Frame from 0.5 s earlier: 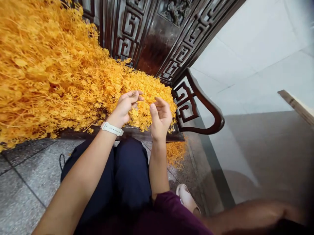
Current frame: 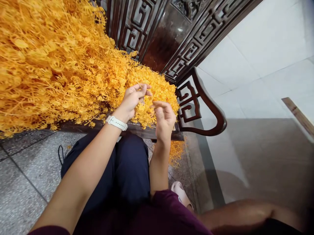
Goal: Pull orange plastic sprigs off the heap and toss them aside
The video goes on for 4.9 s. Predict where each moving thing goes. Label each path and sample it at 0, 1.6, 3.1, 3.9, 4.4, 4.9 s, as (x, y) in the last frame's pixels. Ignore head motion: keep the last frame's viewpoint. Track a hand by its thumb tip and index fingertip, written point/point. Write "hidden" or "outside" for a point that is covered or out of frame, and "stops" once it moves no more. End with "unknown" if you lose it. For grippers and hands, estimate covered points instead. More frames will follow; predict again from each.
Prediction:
orange plastic branched sprig: (148, 103) hidden (141, 97) (148, 106) (137, 100) (141, 105)
right hand: (157, 107)/(155, 104) (209, 187)/(206, 175) (169, 130)/(170, 126) (158, 112)/(155, 113) (151, 109)/(151, 126) (165, 115)/(168, 110)

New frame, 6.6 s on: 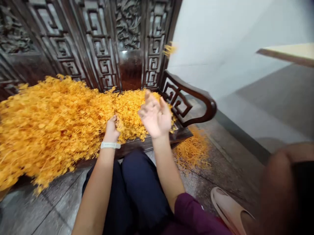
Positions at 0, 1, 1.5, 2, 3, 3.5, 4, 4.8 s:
orange plastic branched sprig: (119, 124) (127, 128) (125, 125) (119, 125) (119, 131) (130, 131) (122, 126) (130, 125)
left hand: (117, 118)/(116, 116) (129, 119)/(127, 114) unknown
right hand: (160, 99)/(136, 100) (127, 126)/(130, 124) (122, 136)/(124, 135) (124, 133)/(133, 134) (119, 136)/(125, 146) (138, 162)/(145, 169) (155, 99)/(139, 103) (126, 128)/(128, 126)

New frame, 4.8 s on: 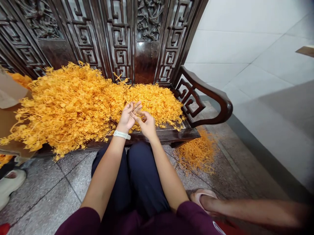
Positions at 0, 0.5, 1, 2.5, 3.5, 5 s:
orange plastic branched sprig: (139, 114) (133, 114) (128, 114) (116, 105) (117, 105) (132, 126)
right hand: (135, 116)/(137, 115) (138, 129)/(134, 131) (160, 101)/(151, 117) (151, 102)/(139, 110) (126, 137)/(120, 135) (143, 129)/(141, 131)

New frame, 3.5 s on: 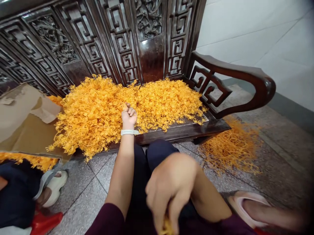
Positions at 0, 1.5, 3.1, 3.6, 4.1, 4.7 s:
orange plastic branched sprig: (129, 106) (146, 124) hidden hidden hidden hidden
left hand: (126, 105)/(126, 105) (144, 107)/(145, 111) unknown
right hand: (140, 135)/(134, 134) (157, 126)/(155, 128) (271, 129)/(231, 122) (141, 124)/(137, 124) (132, 113)/(134, 111) (135, 101)/(139, 101)

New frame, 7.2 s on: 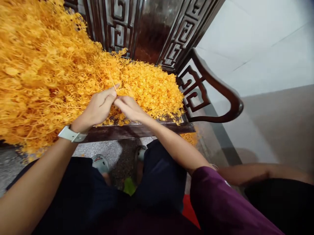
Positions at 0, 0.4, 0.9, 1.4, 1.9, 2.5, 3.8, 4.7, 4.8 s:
orange plastic branched sprig: (118, 95) (125, 91) (140, 75) (184, 101) (161, 107) (160, 102) (170, 111) (167, 192) (161, 146)
left hand: (117, 94)/(123, 92) (126, 105)/(120, 89) (109, 95)/(99, 75) (131, 96)/(120, 80) (157, 90)/(157, 91) (145, 97)/(147, 94) (168, 98)/(160, 100) (126, 77)/(126, 69) (133, 89)/(135, 79)

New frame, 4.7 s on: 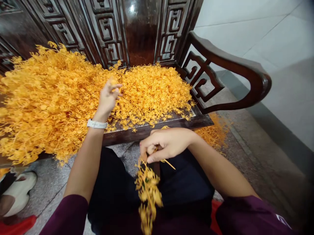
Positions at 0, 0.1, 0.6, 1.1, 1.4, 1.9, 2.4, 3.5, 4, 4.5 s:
orange plastic branched sprig: (148, 189) (144, 146) (148, 104) (134, 82) (126, 84) (158, 104) (129, 100) (140, 104) (138, 134) (113, 96)
small orange plastic sprig piece: hidden hidden hidden hidden hidden hidden hidden hidden (168, 163) (149, 9)
left hand: (118, 88)/(118, 81) (128, 96)/(128, 87) (137, 101)/(144, 104) (138, 93)/(142, 95) (125, 86)/(130, 94) (156, 112)/(139, 118) (125, 95)/(123, 106) (139, 105)/(127, 113) (142, 132)/(139, 137) (103, 87)/(108, 98)
right hand: (149, 167)/(148, 164) (143, 148)/(141, 147) (154, 102)/(162, 90) (138, 120)/(135, 101) (141, 112)/(140, 101) (168, 85)/(168, 86) (244, 114)/(225, 110) (140, 88)/(148, 96) (168, 179)/(172, 169) (145, 75)/(134, 88)

